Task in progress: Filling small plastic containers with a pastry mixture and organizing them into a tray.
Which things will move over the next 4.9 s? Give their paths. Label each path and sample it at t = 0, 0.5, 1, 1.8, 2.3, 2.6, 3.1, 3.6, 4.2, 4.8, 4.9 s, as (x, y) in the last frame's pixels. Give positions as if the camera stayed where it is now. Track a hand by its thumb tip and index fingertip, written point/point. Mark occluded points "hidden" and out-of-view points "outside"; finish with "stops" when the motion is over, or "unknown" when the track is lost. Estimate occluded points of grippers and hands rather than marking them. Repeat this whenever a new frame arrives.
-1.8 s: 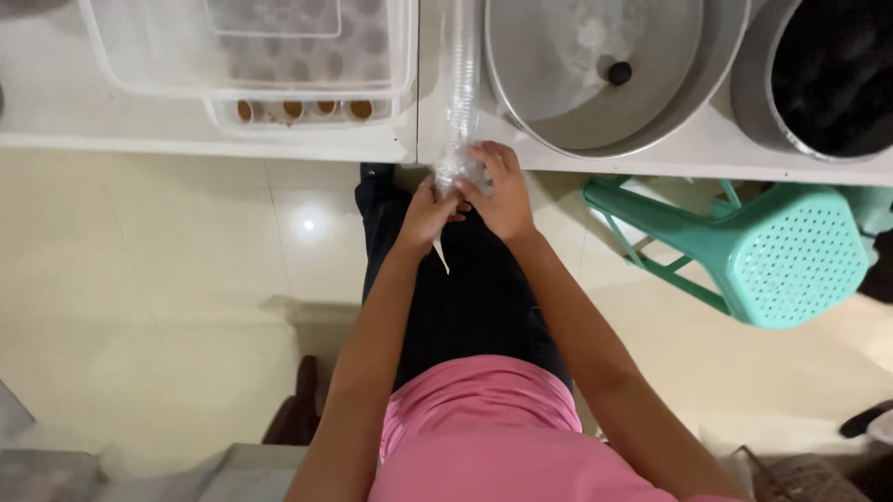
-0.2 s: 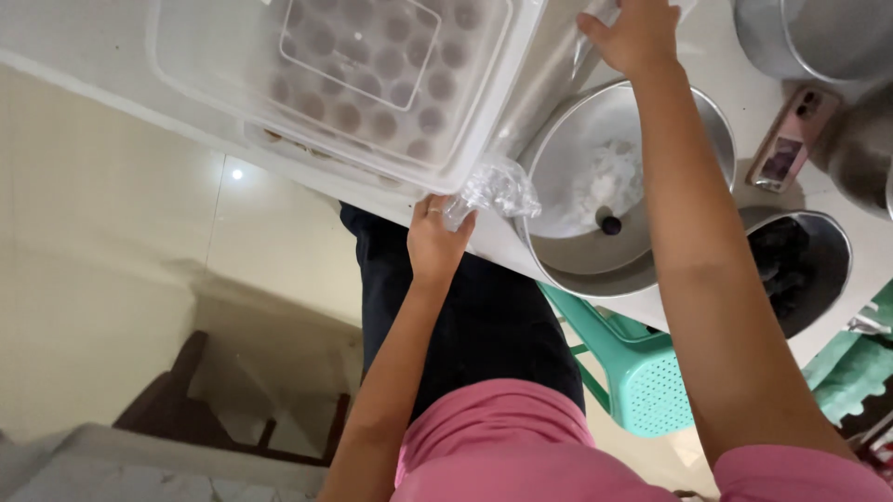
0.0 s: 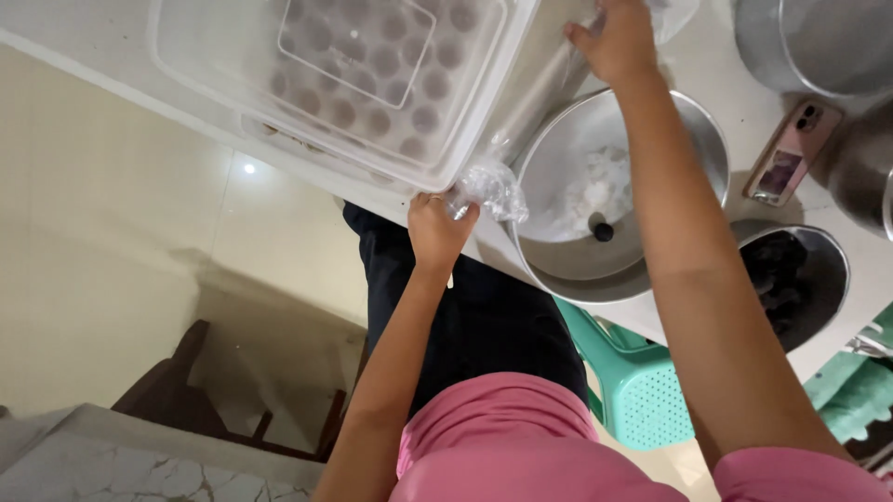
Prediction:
long plastic sleeve of clear cups: (530, 114) (522, 125) (505, 131) (469, 151) (475, 151) (466, 145) (472, 141) (476, 137) (497, 169) (488, 164) (504, 170)
left hand: (474, 205)/(450, 189) (455, 219)/(433, 202) (426, 238)/(446, 225) (449, 229)/(403, 192) (460, 230)/(434, 195) (451, 229)/(423, 199) (444, 228)/(430, 210) (478, 192)/(444, 152) (480, 182)/(496, 210) (468, 176)/(484, 196) (476, 186)/(489, 209)
right hand: (567, 28)/(597, 12) (554, 42)/(586, 19) (464, 261)/(464, 249) (456, 193)/(452, 184) (501, 99)/(500, 66) (528, 111)/(523, 35) (508, 57)/(524, 58) (516, 65)/(534, 43) (432, 275)/(481, 254) (438, 282)/(468, 273) (459, 263)/(489, 261)

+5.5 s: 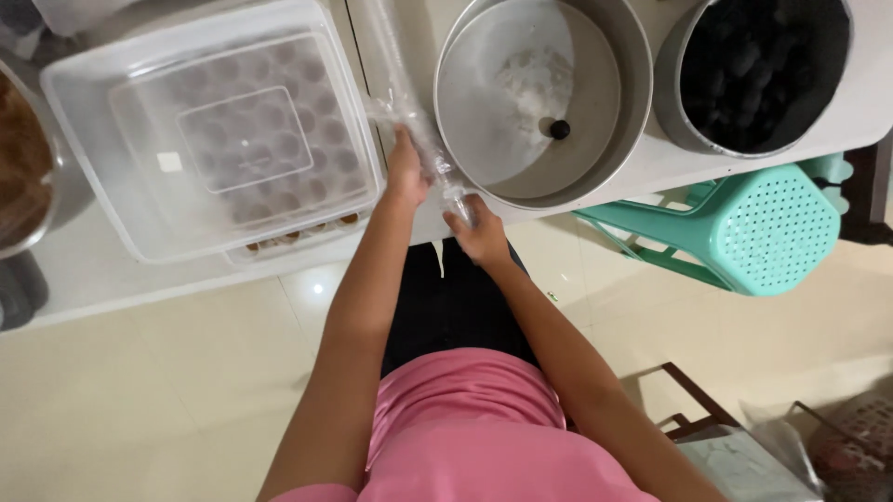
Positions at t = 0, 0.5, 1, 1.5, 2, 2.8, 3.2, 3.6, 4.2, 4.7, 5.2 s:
long plastic sleeve of clear cups: (407, 106) (407, 103) (205, 106) stops
short stack of clear cups: hidden (467, 218) (498, 204) (372, 284) (208, 363) (186, 318) (207, 306) (200, 294) (224, 252) (206, 254) (213, 250)
clear rectangular plastic tray: (219, 135) (219, 135) (219, 135) (219, 135) (219, 135) (241, 165) (231, 162) (234, 171) (149, 188) (205, 175) (199, 174)
small clear plastic cup: hidden hidden hidden hidden hidden hidden hidden hidden (210, 242) (277, 119) (277, 121)
left hand: (398, 126)/(421, 140) (395, 130)/(416, 129) (439, 206)/(443, 183) (396, 303)/(385, 270) (232, 378)/(243, 337) (213, 321)/(204, 297) (224, 306)/(224, 283) (215, 287)/(214, 261) (241, 266)/(245, 240) (230, 251)/(230, 237) (238, 251)/(239, 236)
right hand: (448, 215)/(465, 201) (448, 210)/(457, 194) (486, 202)/(491, 161) (395, 262)/(389, 258) (242, 381)/(228, 373) (306, 124)/(285, 86) (289, 117)/(264, 73) (292, 94)/(286, 80) (249, 265)/(209, 235) (307, 140)/(277, 109) (307, 142)/(282, 114)

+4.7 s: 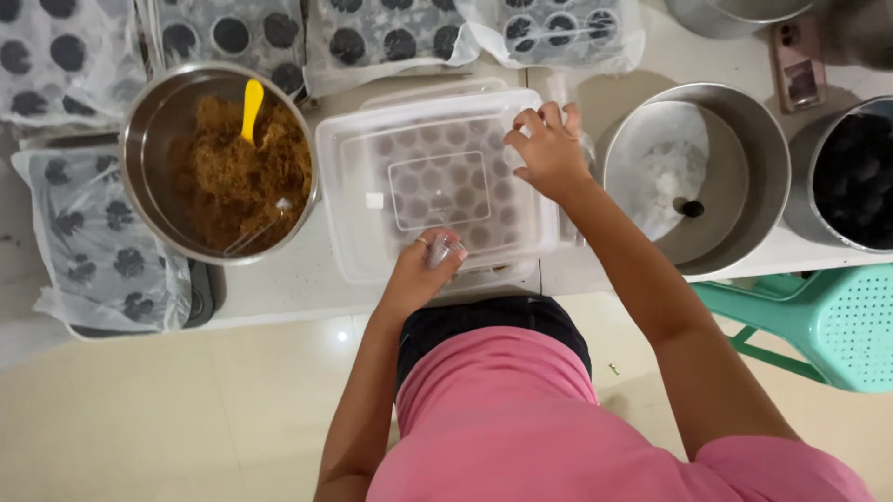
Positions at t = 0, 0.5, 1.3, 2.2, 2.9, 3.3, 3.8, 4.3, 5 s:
short stack of clear cups: (440, 251) (447, 248) (461, 248) (478, 260) (446, 265) (449, 263) (448, 262) (445, 251) (450, 251)
small clear plastic cup: (518, 153) (514, 155) (521, 157) (519, 152) (507, 180) (506, 170) (516, 170) (511, 167) (500, 121)
left hand: (464, 252)/(458, 241) (472, 253)/(467, 242) (485, 256)/(477, 246) (496, 267)/(492, 246) (471, 267)/(463, 261) (474, 268)/(468, 263) (474, 263)/(468, 258) (469, 254)/(463, 247) (474, 254)/(468, 247)
right hand: (518, 174)/(508, 146) (517, 175)/(509, 150) (505, 203)/(500, 165) (493, 277)/(463, 253) (509, 201)/(499, 175) (509, 193)/(500, 164) (517, 195)/(509, 166) (510, 204)/(501, 167) (507, 193)/(509, 165)

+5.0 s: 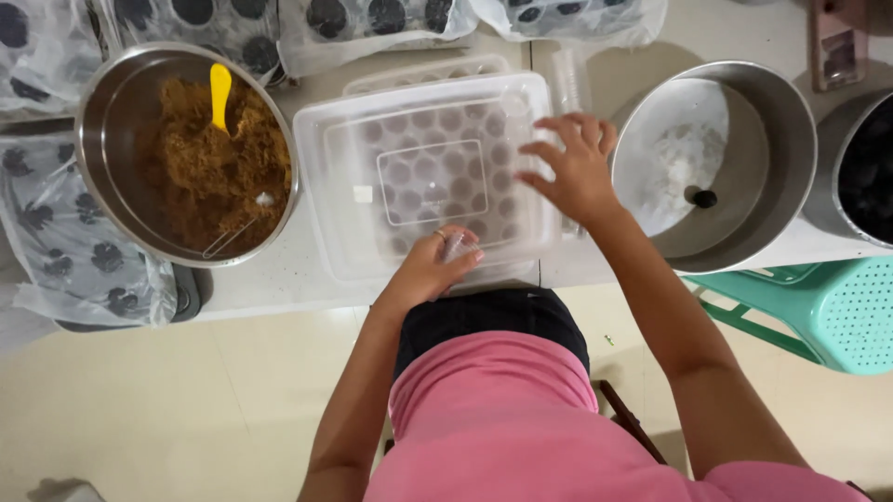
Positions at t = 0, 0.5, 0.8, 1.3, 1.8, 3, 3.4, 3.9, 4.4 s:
short stack of clear cups: (455, 250) (453, 254) (452, 250) (472, 242) (450, 246) (445, 261) (453, 253) (469, 261) (430, 257)
small clear plastic cup: (515, 106) (509, 124) (508, 128) hidden hidden hidden hidden hidden (536, 242)
left hand: (481, 255)/(474, 245) (477, 257)/(472, 250) (476, 253)/(470, 244) (497, 259)/(489, 243) (477, 264)/(473, 249) (464, 264)/(455, 230) (474, 261)/(463, 233) (484, 266)/(477, 234) (452, 259)/(440, 239)
right hand: (520, 186)/(523, 155) (500, 124)/(503, 124) (507, 130)/(507, 127) (504, 257)/(468, 229) (551, 248)/(544, 207) (543, 215)/(527, 186) (502, 227)/(479, 177) (497, 282)/(466, 254) (534, 255)/(518, 226)

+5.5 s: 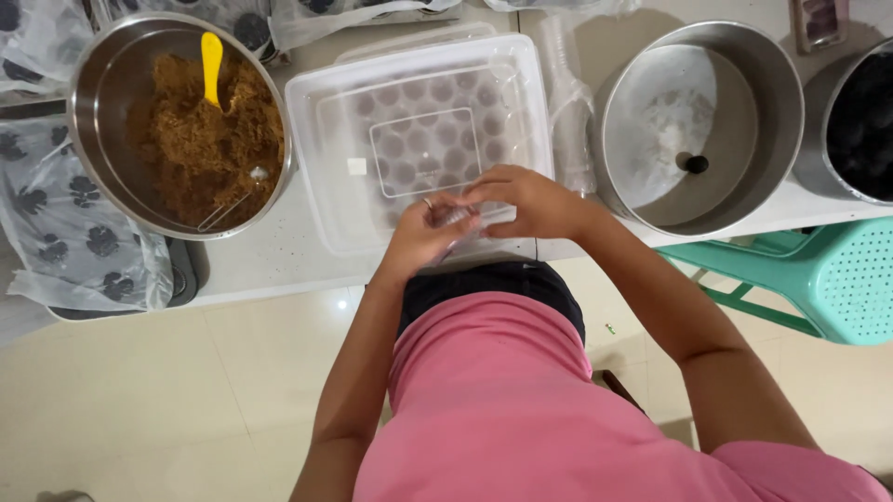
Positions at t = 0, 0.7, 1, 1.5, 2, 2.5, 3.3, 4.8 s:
short stack of clear cups: (449, 223) (412, 226) (414, 227) (417, 216) (446, 222) (411, 224) (414, 219) (427, 223)
small clear plastic cup: (488, 212) (474, 82) (474, 74) (472, 68) (464, 70) stops
small clear plastic cup: hidden hidden hidden hidden (469, 209) (493, 122) (478, 107) (473, 100)
left hand: (473, 219)/(466, 202) (427, 209)/(425, 199) (430, 211)/(428, 201) (429, 202)/(427, 187) (460, 219)/(456, 192) (420, 205)/(419, 190) (417, 195)/(421, 181) (436, 208)/(442, 191)
right hand: (488, 237)/(460, 204) (483, 99)/(467, 69) (487, 70)/(485, 67) (483, 81)/(482, 47) (475, 231)/(443, 196) (498, 142)/(481, 112) (481, 139)/(460, 101) (465, 221)/(426, 163)

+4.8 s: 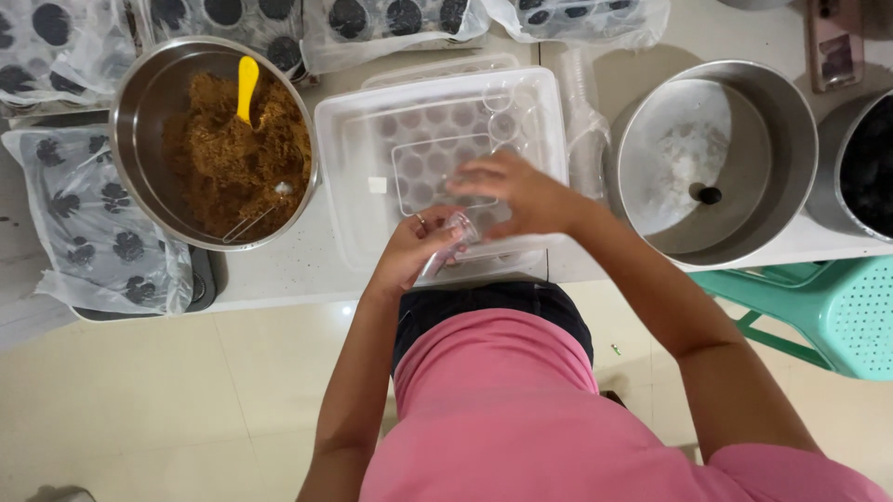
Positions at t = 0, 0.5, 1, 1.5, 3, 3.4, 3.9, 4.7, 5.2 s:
short stack of clear cups: (446, 243) (433, 246) (433, 247) (448, 257) (446, 258) (419, 248) (421, 250) (420, 233) (435, 251)
small clear plastic cup: hidden hidden hidden (488, 241) hidden (514, 219) (514, 219) (514, 219) hidden
small clear plastic cup: hidden hidden hidden hidden (483, 244) (479, 177) (469, 117) (456, 104) (456, 104)
left hand: (456, 228)/(462, 211) (447, 229)/(449, 218) (446, 230)/(447, 219) (469, 240)/(466, 225) (462, 238)/(469, 227) (427, 221)/(425, 212) (444, 257)/(412, 217) (441, 240)/(407, 188) (452, 255)/(421, 189)
right hand: (485, 242)/(450, 185) (516, 213)/(499, 176) (516, 201)/(503, 172) (486, 261)/(450, 231) (486, 264)/(457, 220) (474, 200)/(457, 164) (475, 128)/(464, 122) (462, 216)/(415, 175) (457, 264)/(424, 240)

